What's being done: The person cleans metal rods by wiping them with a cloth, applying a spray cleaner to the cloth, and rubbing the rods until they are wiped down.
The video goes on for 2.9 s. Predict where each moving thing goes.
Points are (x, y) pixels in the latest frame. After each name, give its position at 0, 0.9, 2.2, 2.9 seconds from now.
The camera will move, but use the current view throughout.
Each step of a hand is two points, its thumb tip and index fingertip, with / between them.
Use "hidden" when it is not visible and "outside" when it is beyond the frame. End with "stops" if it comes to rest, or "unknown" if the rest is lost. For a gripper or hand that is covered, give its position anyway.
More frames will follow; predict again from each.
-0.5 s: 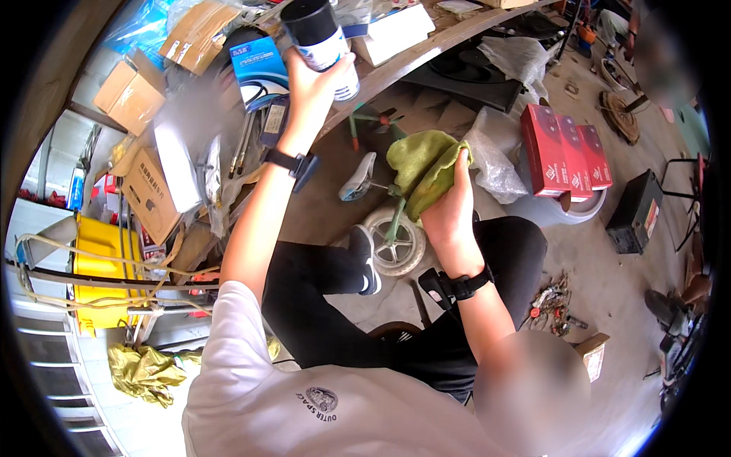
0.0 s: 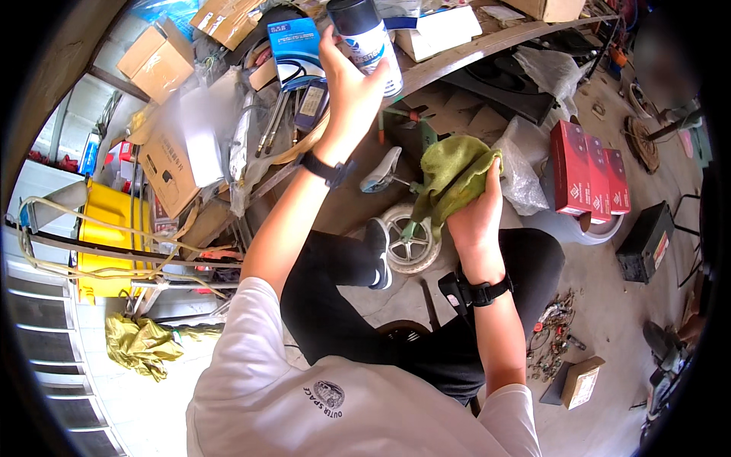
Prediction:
green cloth: (453, 175) (441, 185) (417, 193) (417, 193)
bunch of metal rods: (273, 121) (278, 111) (434, 184) (430, 181)
left hand: (385, 62)/(334, 31) (284, 124)/(272, 124) (413, 216)/(412, 205) (408, 216)/(418, 209)
right hand: (496, 162)/(465, 144) (481, 164)/(450, 150) (439, 183)/(422, 181) (424, 179)/(423, 180)

